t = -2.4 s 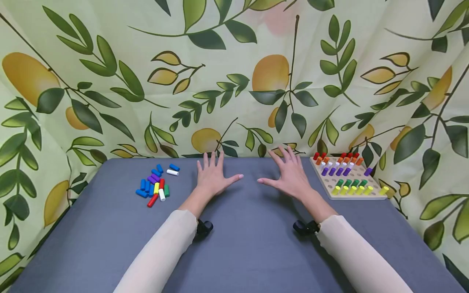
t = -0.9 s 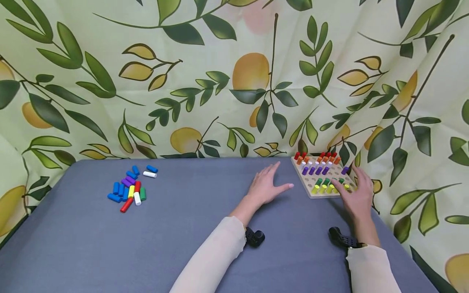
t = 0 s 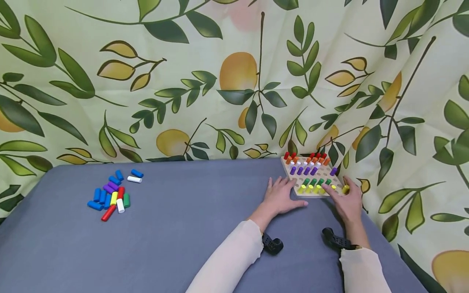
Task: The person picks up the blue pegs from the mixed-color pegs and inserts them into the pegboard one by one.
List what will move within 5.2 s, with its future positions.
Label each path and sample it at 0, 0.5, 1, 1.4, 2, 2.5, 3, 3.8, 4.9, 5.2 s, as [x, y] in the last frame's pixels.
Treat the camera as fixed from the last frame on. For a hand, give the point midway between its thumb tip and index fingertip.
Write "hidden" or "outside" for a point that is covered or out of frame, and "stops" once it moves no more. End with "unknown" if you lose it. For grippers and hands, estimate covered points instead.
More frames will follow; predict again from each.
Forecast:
wooden pegboard with colored pegs: [313, 177] [310, 176] [306, 177] [300, 177] [288, 178] [275, 179] [263, 180] [237, 181] [202, 183] [197, 183]
left hand: [306, 191] [301, 192] [294, 191] [288, 190] [276, 192] [263, 193] [249, 195] [221, 198] [183, 203] [177, 202]
right hand: [342, 181] [340, 184] [332, 189] [326, 192] [314, 192] [301, 191] [288, 192] [263, 192] [228, 193] [223, 193]

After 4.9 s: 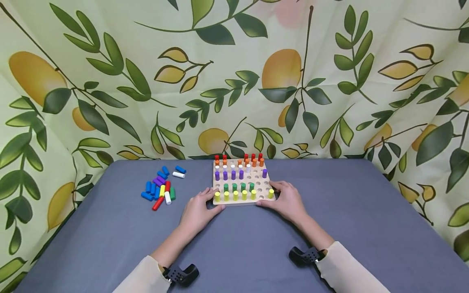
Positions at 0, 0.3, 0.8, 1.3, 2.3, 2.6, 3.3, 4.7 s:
blue peg: [180, 169] [180, 169] [180, 169] [180, 169] [180, 169] [183, 169] [185, 169] [200, 180]
left hand: [223, 199] [218, 198] [217, 197] [216, 197] [186, 167] [188, 168] [192, 170] [204, 173]

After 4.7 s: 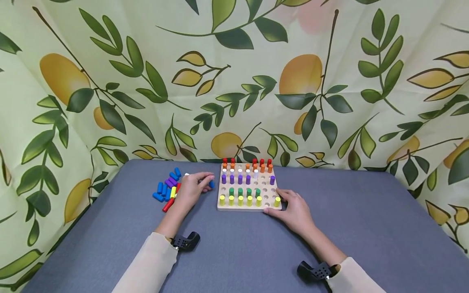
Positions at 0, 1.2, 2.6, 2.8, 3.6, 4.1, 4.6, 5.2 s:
blue peg: [211, 184] [214, 181] [221, 184] stops
left hand: [215, 177] [217, 180] [223, 181] [223, 181] [224, 183] stops

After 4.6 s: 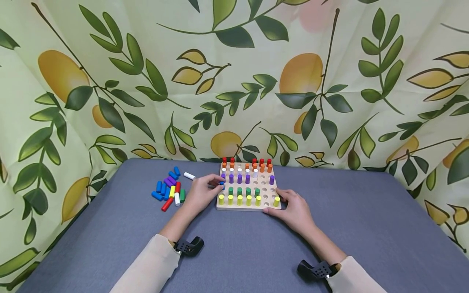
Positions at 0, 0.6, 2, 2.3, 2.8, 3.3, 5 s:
blue peg: [177, 171] [177, 171] [177, 171] [177, 171] [179, 175] [180, 175] [188, 178]
blue peg: [173, 175] [173, 175] hidden hidden hidden [177, 179] [187, 184]
left hand: [226, 184] [225, 184] [191, 170] [187, 171] [185, 173] [184, 175] [189, 172]

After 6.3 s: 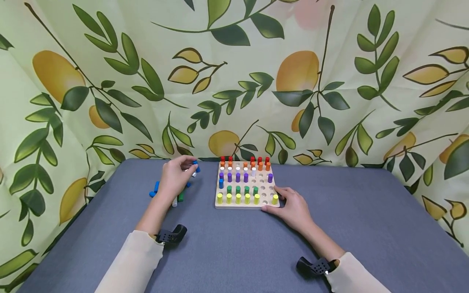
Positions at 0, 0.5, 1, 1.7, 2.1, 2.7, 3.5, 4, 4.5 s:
blue peg: [196, 166] [211, 158] [225, 155] [228, 169] [228, 173] [229, 176] stops
left hand: [198, 163] [213, 154] [227, 152] [232, 168] [232, 173] [233, 176] [233, 179] stops

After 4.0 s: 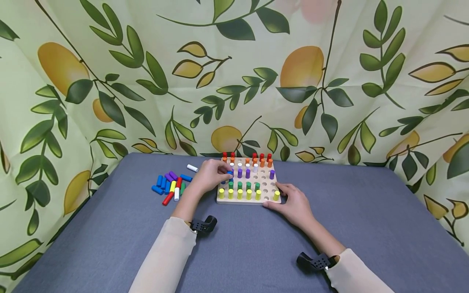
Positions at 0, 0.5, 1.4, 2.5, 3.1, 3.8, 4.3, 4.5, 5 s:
left hand: [234, 175] [233, 176] [235, 176] [233, 177] [234, 179] [231, 178] [212, 167] [203, 165] [192, 171]

